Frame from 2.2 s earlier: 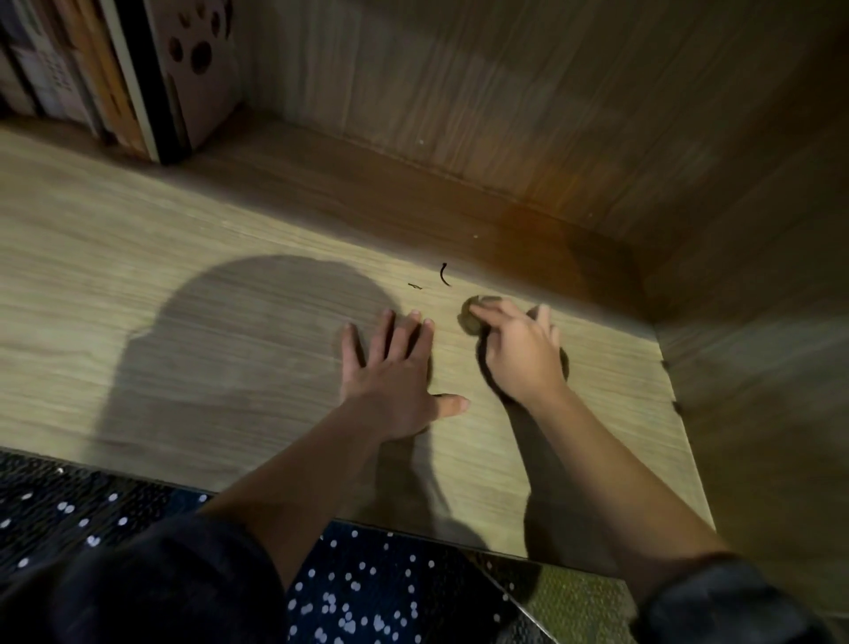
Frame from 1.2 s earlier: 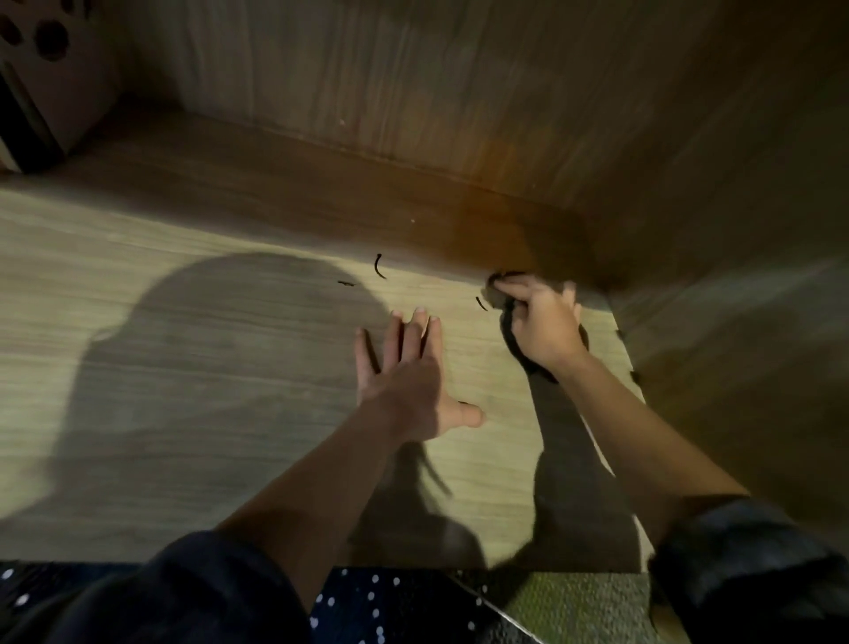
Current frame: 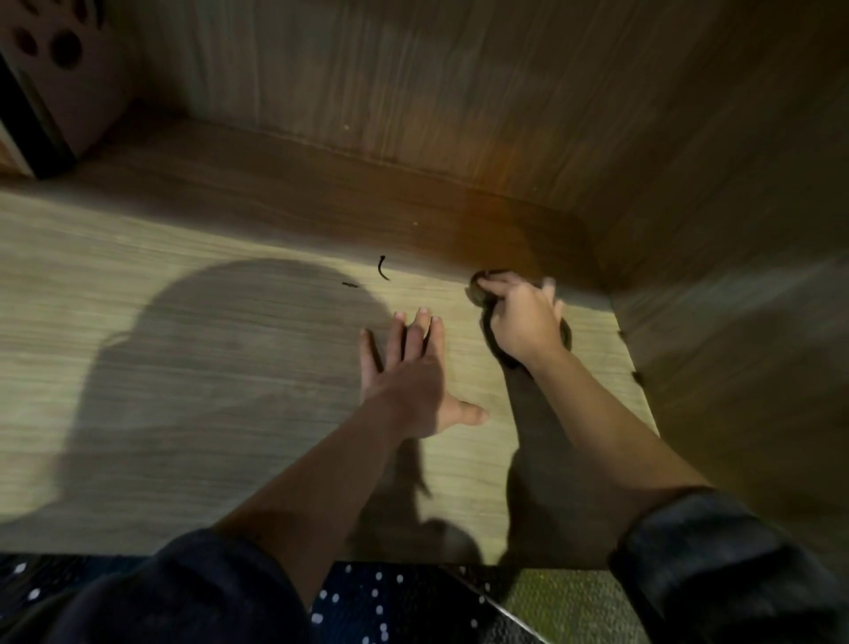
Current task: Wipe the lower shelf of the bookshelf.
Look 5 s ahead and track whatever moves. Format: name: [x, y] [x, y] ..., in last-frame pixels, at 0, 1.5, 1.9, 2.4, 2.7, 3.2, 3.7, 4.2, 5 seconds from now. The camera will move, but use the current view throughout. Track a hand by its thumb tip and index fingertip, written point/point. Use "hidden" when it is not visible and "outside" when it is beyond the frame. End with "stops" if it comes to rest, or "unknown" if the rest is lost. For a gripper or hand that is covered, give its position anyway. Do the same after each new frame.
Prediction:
olive-brown rag: [504, 305] [416, 392] [375, 307] [376, 291] [374, 308] [396, 309] [395, 279] [403, 297] [400, 308]
left hand: [486, 407]/[434, 304] [351, 370]/[317, 299] [338, 375]/[282, 278] stops
right hand: [503, 302]/[476, 273] [407, 392]/[374, 351] [369, 298]/[339, 273] [365, 283]/[338, 260] [371, 298]/[336, 274] [382, 305]/[354, 277] [384, 271]/[358, 249] [397, 288]/[364, 268] [399, 299]/[361, 276]

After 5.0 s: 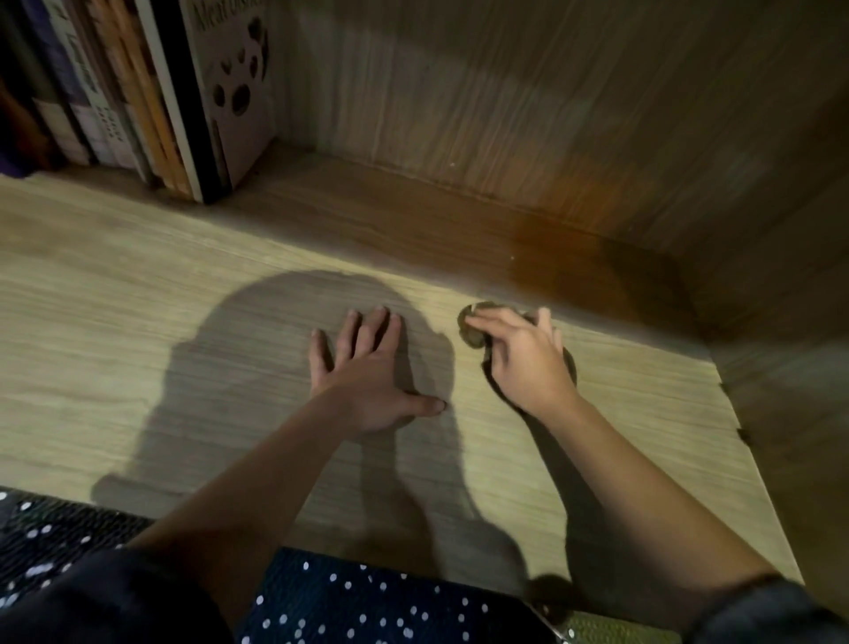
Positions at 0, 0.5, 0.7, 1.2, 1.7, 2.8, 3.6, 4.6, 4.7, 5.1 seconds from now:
olive-brown rag: [501, 340] [517, 312] [490, 323] [539, 339] [491, 264] [361, 581] [733, 574] [707, 475] [681, 436] [544, 541]
left hand: [444, 398]/[397, 302] [442, 399]/[396, 304] [444, 400]/[396, 304] [438, 378]/[382, 285] [434, 381]/[383, 281] [290, 499]/[308, 438] [544, 524]/[552, 458] [542, 481]/[520, 399] [538, 483]/[520, 402] [482, 428]/[503, 377]
right hand: [502, 331]/[466, 306] [512, 305]/[485, 280] [487, 316]/[455, 290] [529, 325]/[549, 293] [488, 264]/[480, 228] [407, 596]/[343, 573] [734, 562]/[773, 521] [708, 460]/[748, 435] [671, 420]/[696, 391] [532, 552]/[510, 497]

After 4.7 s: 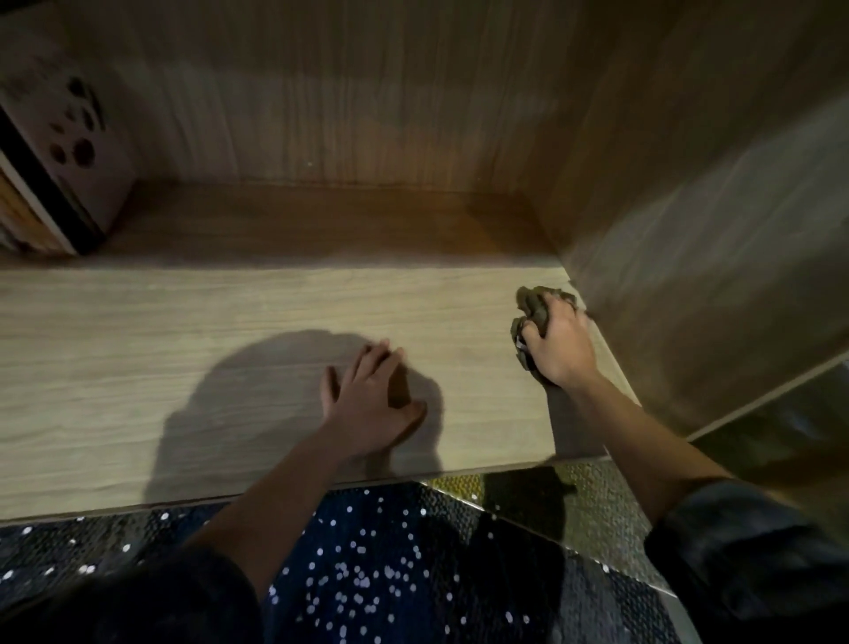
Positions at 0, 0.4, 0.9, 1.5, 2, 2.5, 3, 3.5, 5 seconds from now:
olive-brown rag: [541, 329] [425, 429] [490, 276] [272, 345] [246, 439] [249, 415] [198, 401] [58, 424] outside
left hand: [425, 395]/[402, 339] [369, 366]/[378, 323] [359, 386]/[315, 317] [156, 383]/[164, 342] [74, 472]/[42, 398] [63, 471]/[38, 394] outside outside outside
right hand: [528, 319]/[544, 291] [416, 439]/[394, 407] [482, 264]/[499, 250] [260, 354]/[249, 322] [256, 442]/[228, 404] [234, 414]/[234, 372] [180, 395]/[187, 357] [22, 434]/[19, 392] outside

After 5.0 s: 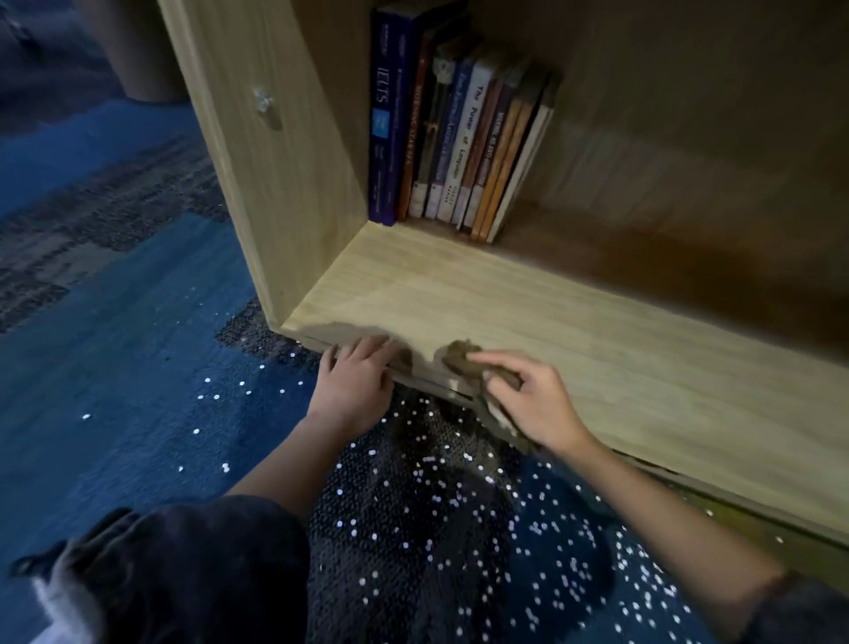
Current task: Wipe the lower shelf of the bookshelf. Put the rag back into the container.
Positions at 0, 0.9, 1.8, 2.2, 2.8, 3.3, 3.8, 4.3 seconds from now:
olive-brown rag: [487, 388] [710, 433] [633, 382] [608, 396] [704, 467] outside hidden hidden
left hand: [388, 365]/[401, 332] [572, 409]/[572, 369] [531, 372]/[546, 360] [605, 381]/[577, 359] [672, 458]/[663, 442] outside unknown
right hand: [486, 374]/[467, 354] [693, 432]/[700, 402] [625, 385]/[627, 352] [627, 394]/[644, 386] [731, 457]/[766, 474] outside unknown

